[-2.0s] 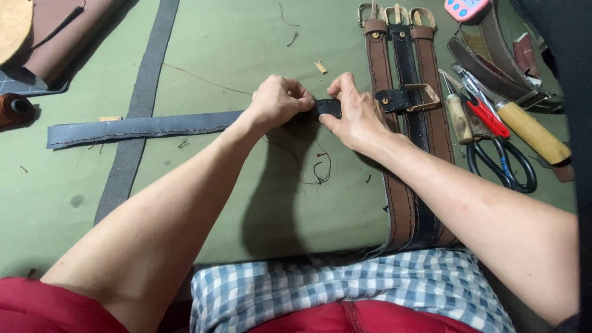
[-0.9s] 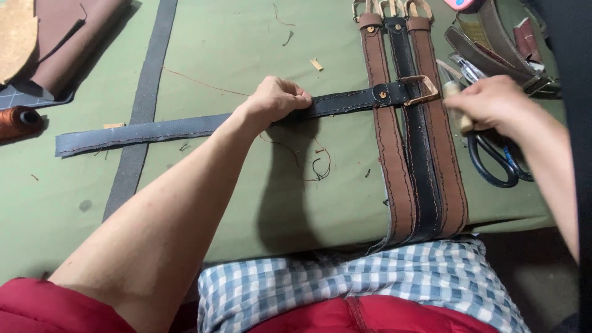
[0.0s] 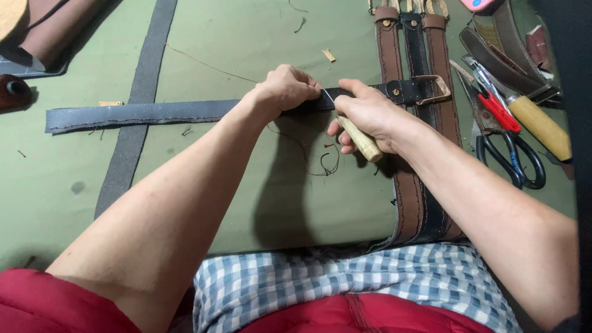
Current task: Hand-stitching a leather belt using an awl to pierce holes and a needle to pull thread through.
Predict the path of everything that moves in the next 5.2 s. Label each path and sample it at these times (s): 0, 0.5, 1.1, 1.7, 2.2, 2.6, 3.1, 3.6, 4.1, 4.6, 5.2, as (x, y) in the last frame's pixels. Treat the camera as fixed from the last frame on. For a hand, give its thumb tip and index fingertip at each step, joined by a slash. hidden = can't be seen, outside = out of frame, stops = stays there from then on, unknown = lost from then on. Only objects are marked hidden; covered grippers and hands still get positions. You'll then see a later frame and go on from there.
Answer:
black leather belt with gold buckle: (222, 110) (224, 110) (223, 110) (236, 106) (238, 106) (237, 107) (239, 108) (238, 109) (273, 109) (275, 108) (258, 107)
awl with pale wooden handle: (353, 132) (355, 136) (353, 130) (355, 134) (357, 135) (347, 135) (351, 135) (350, 126) (347, 117) stops
long brown stitching thread: (240, 78) (240, 78) (240, 78) (240, 78) (240, 78) (240, 78) (240, 78) (240, 78) (233, 74) (236, 75) (222, 71)
left hand: (320, 96)/(319, 90) (320, 93)/(319, 89) (321, 95)/(319, 90) (321, 92)/(319, 92) (320, 95)/(320, 93) (321, 92)/(320, 90) (320, 95)/(319, 93) (319, 85)/(317, 89) (314, 91)/(319, 86) (304, 77)/(307, 82) (319, 79)/(312, 86)

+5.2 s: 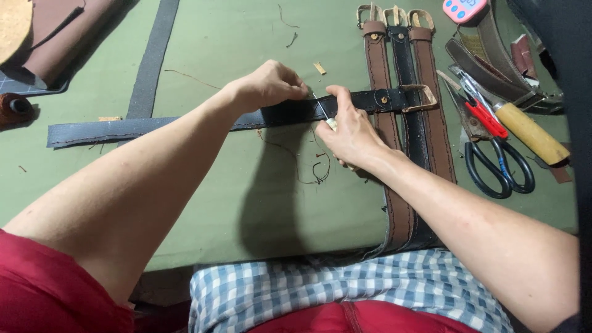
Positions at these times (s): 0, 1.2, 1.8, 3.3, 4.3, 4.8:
black leather belt with gold buckle: (250, 119) (248, 119) (233, 122) (217, 123) stops
awl with pale wooden handle: (333, 125) (333, 126) (331, 124) (327, 98) (325, 97) (330, 102)
long brown stitching thread: (215, 86) (303, 86) (242, 96) stops
left hand: (309, 91)/(303, 98) (296, 79)/(292, 82) (313, 105)/(310, 102) stops
right hand: (326, 125)/(328, 91) (326, 125)/(328, 88) (323, 126)/(336, 94) (318, 103)/(318, 99) (321, 102)/(318, 107) (322, 107)/(320, 108)

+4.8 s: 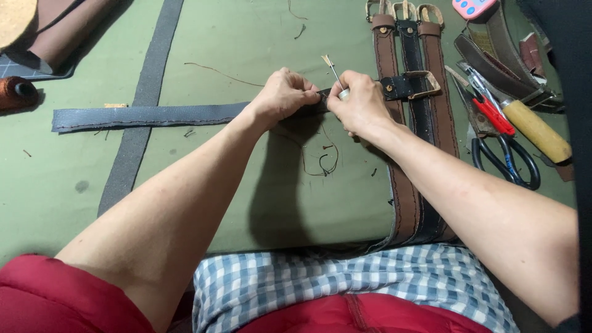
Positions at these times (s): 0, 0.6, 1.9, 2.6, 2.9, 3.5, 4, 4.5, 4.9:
black leather belt with gold buckle: (229, 112) (228, 112) (227, 112) (229, 113) (229, 113) (236, 115) (238, 114) (241, 113) (246, 112)
awl with pale wooden handle: (343, 93) (337, 88) (331, 84) (416, 97) (465, 116) stops
long brown stitching thread: (250, 83) (248, 83) (251, 82) (257, 81) (257, 83) (257, 81) (260, 81) (259, 80) (265, 81)
left hand: (322, 98)/(318, 99) (323, 98)/(317, 99) (321, 99)/(315, 100) (319, 94)/(309, 102) (314, 100)/(316, 89) (309, 94)/(308, 95) (311, 95)/(313, 96) (319, 100)/(318, 97) (318, 108)/(321, 105)
right hand: (334, 99)/(331, 100) (329, 92)/(328, 94) (326, 89)/(326, 90) (393, 72)/(406, 50) (450, 106)/(479, 68) (338, 104)/(334, 98) (329, 103)/(328, 105) (320, 97)/(327, 95) (319, 94)/(331, 95)

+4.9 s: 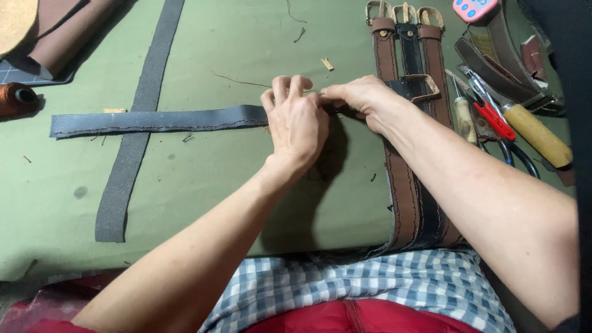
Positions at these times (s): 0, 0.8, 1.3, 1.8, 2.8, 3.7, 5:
long brown stitching thread: (262, 85) (269, 86) (275, 87) (271, 86) (273, 86) (264, 85) (297, 91)
left hand: (315, 112)/(319, 108) (315, 112)/(321, 106) (318, 114)/(324, 110) (322, 107)/(319, 108) (323, 99)/(325, 101) (326, 93)/(309, 99) (273, 93)/(276, 90)
right hand: (316, 98)/(328, 98) (318, 93)/(328, 100) (323, 99)/(333, 101) (321, 98)/(331, 100) (319, 95)/(330, 98) (322, 103)/(332, 101) (335, 95)/(335, 93)

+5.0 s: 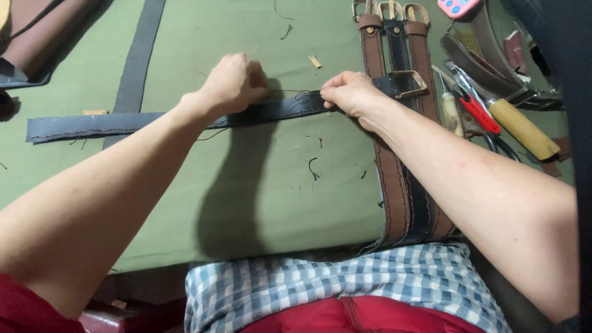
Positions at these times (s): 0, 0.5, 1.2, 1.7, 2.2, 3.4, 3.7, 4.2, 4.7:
black leather belt with gold buckle: (239, 117) (239, 116) (221, 117) (213, 121) (234, 119) (231, 116) (232, 114) (231, 116) (220, 117)
long brown stitching thread: (285, 91) (262, 98) (222, 103) (210, 105) (242, 105) (224, 103) (224, 103) (231, 102) (304, 119)
left hand: (261, 93)/(263, 90) (233, 93)/(223, 90) (289, 99)/(290, 100) (277, 105)/(274, 101) (217, 114)/(212, 112) (311, 110)/(308, 92) (305, 103)/(304, 92) (295, 100)/(294, 96) (287, 132)/(290, 135)
right hand: (323, 94)/(323, 92) (325, 101)/(321, 93) (324, 99)/(322, 93) (322, 100)/(322, 96) (322, 100)/(322, 96) (330, 109)/(333, 90) (322, 100)/(323, 97) (328, 103)/(326, 101) (327, 106)/(326, 100)

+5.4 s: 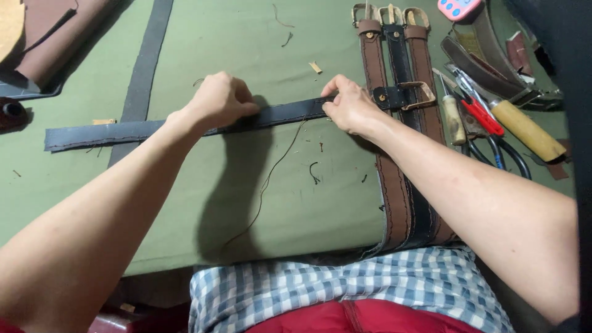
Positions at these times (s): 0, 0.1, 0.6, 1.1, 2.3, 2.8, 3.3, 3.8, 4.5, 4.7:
black leather belt with gold buckle: (250, 120) (246, 121) (240, 120) (239, 120) (221, 122) (222, 122) (214, 122) stops
awl with pale wooden handle: (452, 115) (452, 115) (452, 115) (452, 115) (452, 115) (452, 118) (388, 112) (334, 145) stops
left hand: (256, 111)/(251, 104) (253, 110)/(248, 104) (245, 89)/(243, 100) (228, 93)/(233, 89) (311, 103)/(303, 102) (303, 102)/(301, 105) (306, 104)/(304, 101) stops
right hand: (326, 113)/(321, 103) (326, 113)/(321, 104) (327, 107)/(325, 98) (327, 107)/(324, 98) (329, 110)/(324, 101) (448, 103)/(461, 96) (372, 91)/(379, 76) (316, 126)/(324, 103) stops

